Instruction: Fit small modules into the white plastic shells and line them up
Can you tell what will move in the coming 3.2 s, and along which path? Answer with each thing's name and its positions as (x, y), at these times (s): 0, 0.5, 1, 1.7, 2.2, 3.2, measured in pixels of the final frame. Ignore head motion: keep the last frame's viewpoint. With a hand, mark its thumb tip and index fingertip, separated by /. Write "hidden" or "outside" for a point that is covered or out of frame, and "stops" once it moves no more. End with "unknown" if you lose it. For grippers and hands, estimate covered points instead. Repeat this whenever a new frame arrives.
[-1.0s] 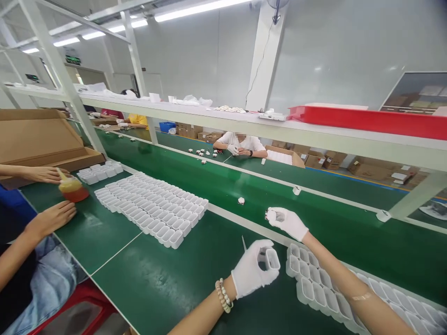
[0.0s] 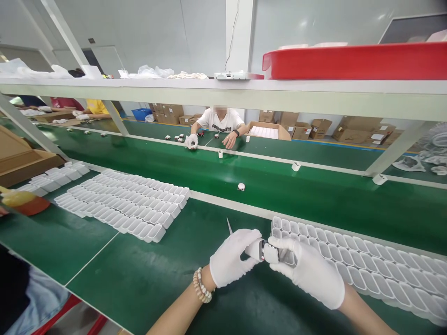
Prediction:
white plastic shell: (255, 249) (256, 252) (255, 249) (256, 256) (253, 252) (265, 271)
small white and black module: (270, 252) (269, 253) (266, 249) (261, 251) (257, 248) (269, 267)
left hand: (257, 257)/(262, 235) (258, 260)/(263, 237) (260, 260)/(260, 233) (260, 261)/(259, 238) (256, 257)/(255, 236) (272, 288)/(271, 254)
right hand: (275, 262)/(267, 253) (276, 264)/(270, 261) (271, 272)/(262, 236) (263, 268)/(263, 238) (258, 264)/(257, 236) (265, 278)/(251, 235)

